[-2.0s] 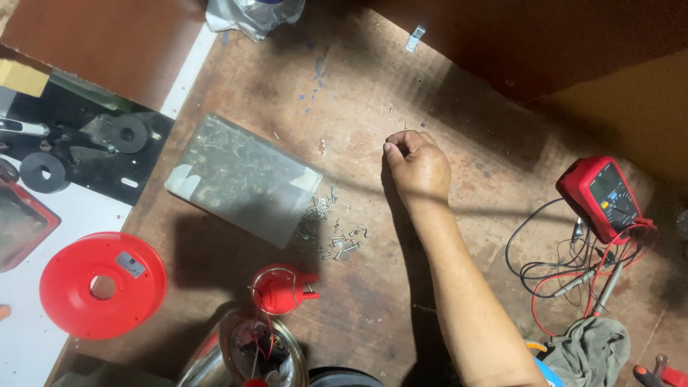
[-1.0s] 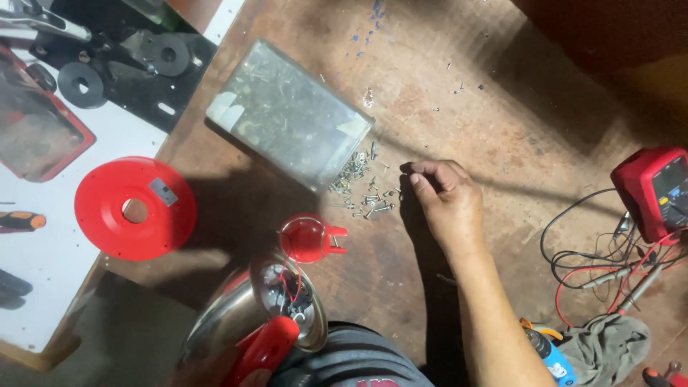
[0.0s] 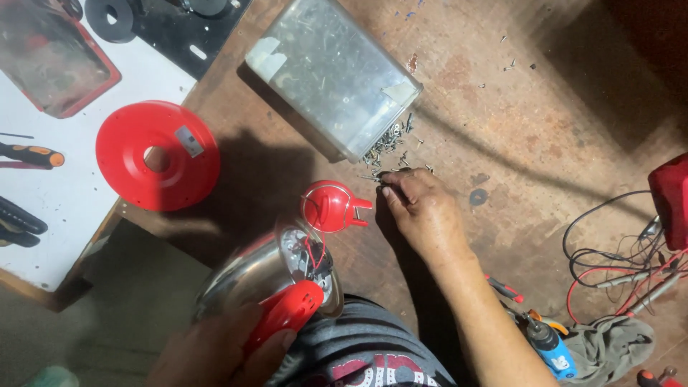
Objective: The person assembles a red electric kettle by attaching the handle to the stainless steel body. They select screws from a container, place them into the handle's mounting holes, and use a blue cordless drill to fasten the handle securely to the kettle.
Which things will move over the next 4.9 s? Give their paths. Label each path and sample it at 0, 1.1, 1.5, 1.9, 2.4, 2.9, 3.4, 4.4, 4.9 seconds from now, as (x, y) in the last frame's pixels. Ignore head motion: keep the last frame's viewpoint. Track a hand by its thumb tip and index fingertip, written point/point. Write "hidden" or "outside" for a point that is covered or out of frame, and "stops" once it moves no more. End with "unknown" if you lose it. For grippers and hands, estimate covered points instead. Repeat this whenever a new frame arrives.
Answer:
left hand: (286, 338)/(285, 305) (290, 333)/(285, 305) (287, 334)/(290, 293) (288, 336)/(290, 294) (287, 337)/(283, 306) (288, 337)/(286, 300) (289, 335)/(287, 302) (285, 334)/(268, 323) (286, 330)/(287, 289)
right hand: (387, 189)/(385, 179) (390, 172)/(391, 147) (387, 174)/(384, 154) (390, 176)/(394, 151) (383, 180)/(384, 154) (396, 166)/(396, 149) (392, 152)/(396, 146) (391, 150)/(395, 151) (410, 195)/(415, 192)

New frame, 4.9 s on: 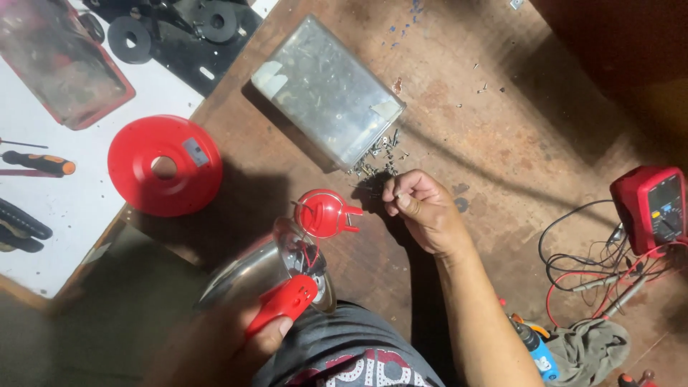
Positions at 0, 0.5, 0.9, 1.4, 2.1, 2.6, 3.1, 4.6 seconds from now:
stainless steel kettle with red handle: (267, 279) (266, 280) (252, 299) (249, 305) (251, 305) (252, 304) (258, 303) (263, 323)
blue cordless drill: (537, 356) (537, 356) (537, 356) (537, 356) (537, 356) (537, 356) (537, 356) outside
small metal screw: (396, 197) (371, 237) (350, 272) (320, 322) (323, 322) (323, 319) hidden hidden
left hand: (283, 324)/(283, 288) (283, 329)/(273, 317) (286, 352)/(290, 336) (312, 337)/(275, 348) (314, 340)/(282, 345) (315, 340)/(283, 346) (315, 341)/(283, 354) (314, 344)/(286, 347)
right hand: (396, 200)/(401, 198) (382, 248)/(377, 241) (340, 319)/(343, 312) (317, 331)/(326, 328) (325, 327)/(330, 329) (328, 321)/(335, 332) (442, 311)/(443, 314) outside

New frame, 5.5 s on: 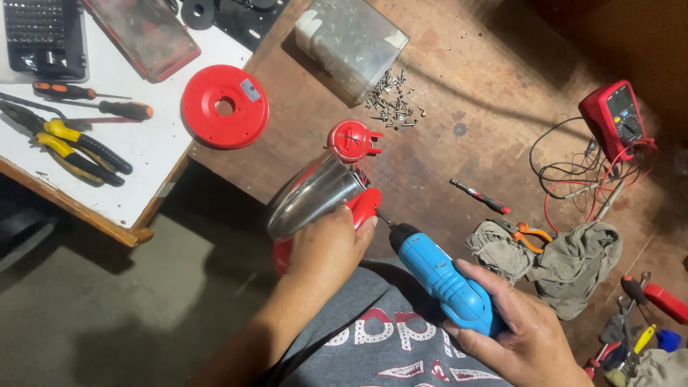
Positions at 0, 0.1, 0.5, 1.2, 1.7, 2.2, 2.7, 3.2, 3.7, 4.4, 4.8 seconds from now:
stainless steel kettle with red handle: (319, 203) (319, 204) (318, 203) (319, 202) (318, 202) (318, 201) (319, 202) (319, 202) (324, 206) (389, 271) (481, 317)
blue cordless drill: (446, 282) (445, 283) (441, 283) (434, 277) (433, 274) (433, 274) (432, 275) (431, 275) (521, 265) (535, 257) (532, 258)
left hand: (374, 220)/(345, 229) (374, 220)/(345, 229) (374, 220)/(345, 229) (373, 218)/(345, 227) (373, 219)/(346, 229) (373, 219)/(346, 230) (374, 220)/(346, 228) (373, 219)/(346, 228) (377, 232)/(342, 239) (362, 331)/(341, 323) (445, 319)/(428, 312)
right hand: (451, 333)/(465, 266) (451, 333)/(464, 266) (447, 334)/(459, 264) (432, 330)/(449, 254) (431, 326)/(448, 249) (432, 325)/(447, 248) (429, 326)/(443, 249) (426, 328)/(438, 252) (513, 297)/(526, 248) (516, 281)/(550, 254) (526, 292)/(519, 208)

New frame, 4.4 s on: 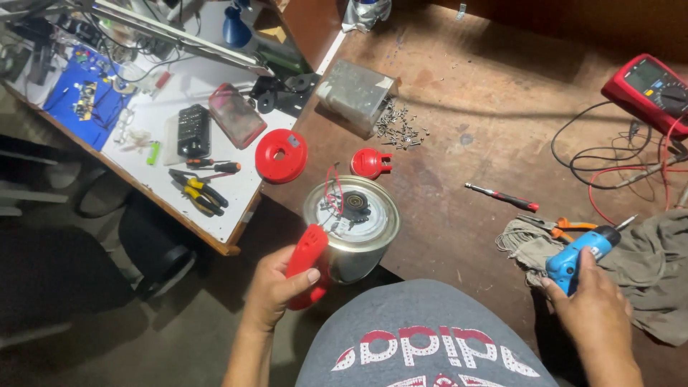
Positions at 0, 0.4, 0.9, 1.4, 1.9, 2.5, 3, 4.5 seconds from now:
stainless steel kettle with red handle: (344, 234) (388, 249) (414, 235) (395, 235) (378, 243) (382, 240) (387, 224) (376, 208)
round red kettle base cover: (281, 156) (281, 156) (281, 156) (281, 156) (281, 156) (281, 156) (281, 156) (224, 197)
left hand: (318, 274)/(310, 273) (341, 237)/(345, 245) (367, 173)/(367, 198) (339, 216)/(321, 203) (366, 233)/(319, 196) (397, 237)/(421, 203) (415, 239)/(433, 198) (192, 209)/(219, 190)
right hand: (546, 282)/(589, 251) (466, 248)/(466, 183) (462, 190)/(431, 203) (447, 213)/(421, 235) (421, 248)/(406, 253) (438, 251)/(443, 226) (432, 241)/(446, 204) (326, 203)/(329, 197)

